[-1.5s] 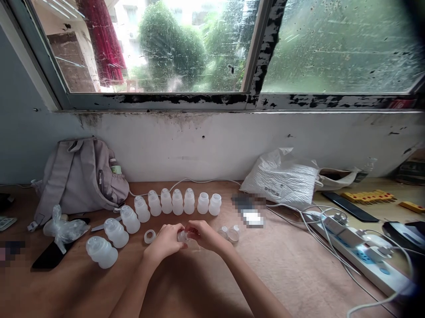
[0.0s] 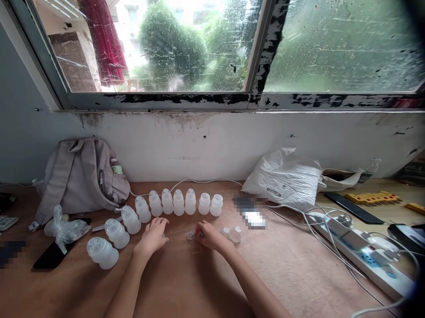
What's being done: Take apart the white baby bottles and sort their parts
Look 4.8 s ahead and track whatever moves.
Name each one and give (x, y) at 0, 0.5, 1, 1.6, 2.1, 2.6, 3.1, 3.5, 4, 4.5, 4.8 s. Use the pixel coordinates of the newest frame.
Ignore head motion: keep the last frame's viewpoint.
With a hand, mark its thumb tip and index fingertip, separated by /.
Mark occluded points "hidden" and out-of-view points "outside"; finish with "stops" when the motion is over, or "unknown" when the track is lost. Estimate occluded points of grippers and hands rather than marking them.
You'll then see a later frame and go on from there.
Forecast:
white baby bottle: (190, 204) (190, 204) (190, 204) (189, 206) (196, 226) (200, 239) (176, 260) (182, 262) (178, 274) (164, 275) (160, 273)
white screw ring: (191, 195) (191, 195) (191, 195) (192, 201) (202, 214) (210, 230) (178, 240) (184, 245) (185, 249) (175, 247) (174, 247)
clear silicone nipple: (191, 191) (191, 191) (191, 191) (198, 198) (207, 208) (215, 222) (178, 230) (182, 233) (187, 237) (179, 238) (178, 239)
clear bottle cap: (191, 192) (191, 192) (191, 192) (192, 198) (206, 209) (234, 202) (214, 235) stops
left hand: (166, 239)/(170, 226) (188, 239)/(189, 234) (186, 240)/(188, 234) (176, 225)/(178, 211) (202, 238)/(196, 231) (210, 261)/(199, 251) (186, 255)/(183, 255) (192, 267)/(188, 256) (182, 271)/(189, 269) (165, 268)/(172, 275) (155, 269)/(165, 276)
right hand: (203, 237)/(198, 234) (196, 237)/(193, 234) (195, 237)/(191, 233) (190, 202)/(188, 195) (204, 209)/(202, 200) (248, 200)/(239, 191) (211, 236)/(209, 229) (174, 252)/(175, 236) (173, 242)/(179, 246) (170, 253)/(176, 244) (181, 237)/(182, 237)

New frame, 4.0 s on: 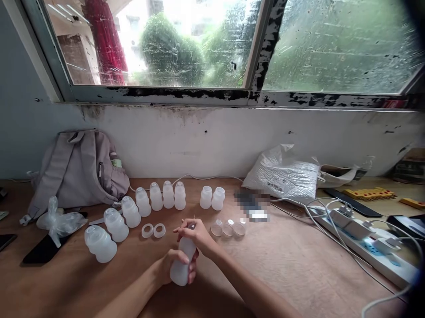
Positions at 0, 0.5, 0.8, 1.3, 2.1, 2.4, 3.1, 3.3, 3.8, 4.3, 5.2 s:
white baby bottle: (182, 264) (166, 268) (163, 265) (168, 265) (180, 238) (182, 235) (194, 199) stops
white screw ring: (189, 238) (178, 237) (177, 238) (184, 240) (206, 250) (205, 250) (205, 250) (205, 250) (205, 250) (204, 249) (200, 248)
clear silicone nipple: (191, 227) (182, 229) (181, 229) (187, 231) (207, 243) (206, 247) stops
left hand: (186, 261)/(193, 259) (168, 258)/(175, 265) (157, 258)/(169, 265) (168, 254)/(181, 265) (181, 243)/(182, 231) (188, 244)/(179, 227) (195, 263)/(198, 259) (193, 256)/(195, 253) (181, 242)/(184, 235) (181, 232)/(187, 217) (196, 257)/(199, 239)
right hand: (177, 230)/(183, 234) (174, 241)/(180, 233) (185, 224)/(186, 225) (183, 226)/(195, 231) (204, 239)/(202, 235) (188, 225)/(189, 223) (196, 192)/(195, 194) (196, 191)/(195, 191) (186, 222)/(185, 225) (205, 246)/(202, 241) (205, 248)/(205, 249)

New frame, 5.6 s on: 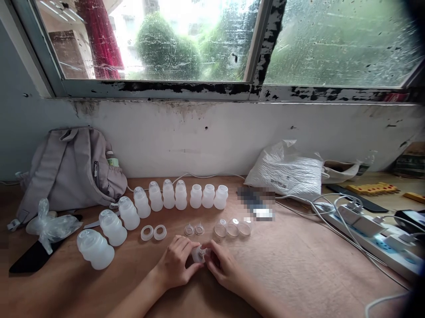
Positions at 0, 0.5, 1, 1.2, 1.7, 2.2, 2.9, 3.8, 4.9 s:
white baby bottle: (181, 198) (181, 198) (181, 198) (181, 198) (181, 198) (181, 198) (181, 200) (208, 278) (192, 252)
white screw ring: (198, 255) (175, 231) stops
white screw ring: (181, 188) (181, 188) (181, 188) (181, 188) (181, 188) (181, 188) (181, 190) (225, 272) (203, 234)
clear silicone nipple: (203, 253) (210, 230) stops
clear silicone nipple: (181, 183) (181, 183) (181, 183) (181, 183) (181, 183) (181, 183) hidden hidden (208, 228)
clear bottle cap: (181, 184) (181, 184) (181, 184) (181, 184) (181, 184) (181, 184) (181, 185) (233, 270) (247, 233)
left hand: (200, 263)/(200, 247) (175, 234)/(173, 226) (175, 235)/(176, 224) (174, 235)/(175, 225) (175, 234)/(171, 220) (177, 234)/(173, 217) (171, 232)/(173, 222) (207, 299)/(211, 272) (199, 264)/(200, 260)
right hand: (208, 255)/(204, 253) (211, 235)/(208, 229) (211, 230)/(208, 226) (211, 229)/(208, 224) (212, 232)/(210, 223) (213, 231)/(213, 219) (179, 189)/(179, 181) (230, 261)/(234, 272) (235, 234)/(243, 230)

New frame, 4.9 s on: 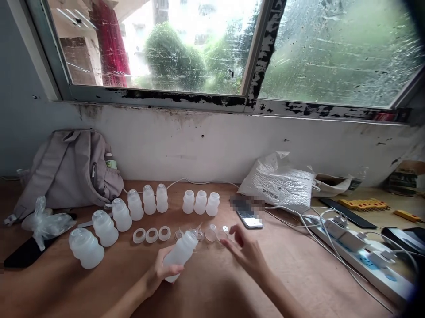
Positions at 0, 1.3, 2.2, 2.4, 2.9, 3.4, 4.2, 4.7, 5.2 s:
white baby bottle: (179, 256) (163, 271) (164, 266) (164, 267) (161, 267) (173, 248) (173, 229) (175, 206) (176, 201)
white screw ring: (190, 239) (183, 251) (183, 243) (182, 243) (182, 243) (203, 257) (200, 260) stops
clear silicone nipple: (195, 233) (190, 248) (190, 236) (190, 236) (190, 236) (204, 249) (201, 256) stops
clear bottle cap: (232, 240) (241, 248) stops
left hand: (183, 267)/(185, 264) (156, 257)/(169, 287) (161, 252)/(178, 274) (161, 252)/(177, 275) (159, 249)/(168, 284) (166, 246)/(182, 244) (173, 251)/(162, 228) (169, 252)/(170, 234) (172, 256)/(175, 238)
right hand: (221, 240)/(229, 238) (184, 267)/(174, 248) (189, 230)/(197, 236) (191, 232)/(197, 236) (195, 230)/(192, 235) (211, 244)/(207, 249) (180, 221)/(179, 223) (175, 197)/(174, 198) (177, 215)/(174, 205)

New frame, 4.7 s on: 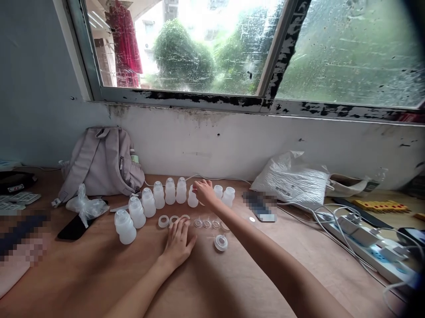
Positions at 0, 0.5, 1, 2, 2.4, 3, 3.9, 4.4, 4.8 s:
white baby bottle: (181, 193) (181, 193) (181, 193) (181, 193) (181, 193) (181, 193) (203, 247) (211, 253) (221, 282)
white screw ring: (221, 243) (221, 243) (206, 244) (161, 235) stops
white screw ring: (181, 185) (181, 185) (181, 185) (181, 185) (181, 185) (181, 184) (211, 241) (221, 247) (229, 264)
clear silicone nipple: (222, 240) (222, 240) (209, 243) (200, 232) stops
clear silicone nipple: (182, 179) (182, 179) (182, 179) (182, 179) (182, 179) (181, 179) (216, 239) (223, 244) (228, 249)
clear bottle cap: (182, 180) (182, 180) (182, 180) (182, 180) (182, 180) (182, 180) (218, 239) (229, 245) (236, 257)
left hand: (193, 235)/(192, 221) (196, 239)/(197, 224) (201, 252)/(203, 235) (163, 239)/(160, 227) (165, 237)/(164, 223) (188, 188)/(184, 178) (213, 251)/(205, 229) (225, 266)/(217, 241) (240, 276)/(236, 268)
right hand: (196, 189)/(194, 190) (200, 204)/(197, 196) (210, 243)/(209, 243) (203, 235)/(200, 231) (204, 232)/(203, 226) (220, 234)/(218, 231) (231, 232)/(222, 226) (229, 246)/(221, 238) (232, 242)/(231, 254)

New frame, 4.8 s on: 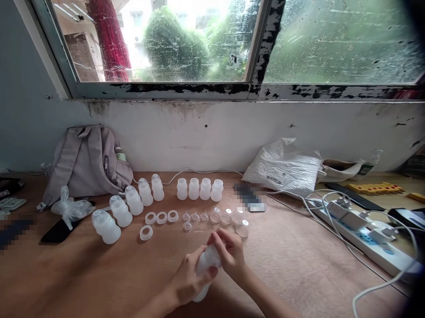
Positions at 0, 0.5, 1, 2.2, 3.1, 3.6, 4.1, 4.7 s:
white baby bottle: (205, 275) (203, 289) (202, 275) (194, 257) (192, 272) (188, 268) (191, 263) (176, 239)
white screw ring: (212, 257) (216, 256) (214, 246) (197, 234) (200, 241) (200, 239) (203, 236) (207, 231)
clear silicone nipple: (211, 242) (218, 247) (216, 237) (199, 227) (203, 232) (204, 230) (207, 227) (210, 225)
clear bottle cap: (214, 250) (218, 246) (216, 235) (223, 229) (232, 227) stops
left hand: (218, 269)/(217, 261) (204, 250)/(225, 275) (204, 245)/(223, 267) (204, 255)/(201, 243) (196, 261)/(208, 260) (193, 252)/(207, 253) (192, 238)/(207, 252) (178, 242)/(176, 225)
right hand: (212, 235)/(211, 247) (218, 227)/(214, 242) (215, 219)/(214, 235) (215, 229)/(213, 218) (201, 238)/(193, 218) (208, 222)/(205, 230) (210, 221)/(208, 226) (214, 220)/(210, 222)

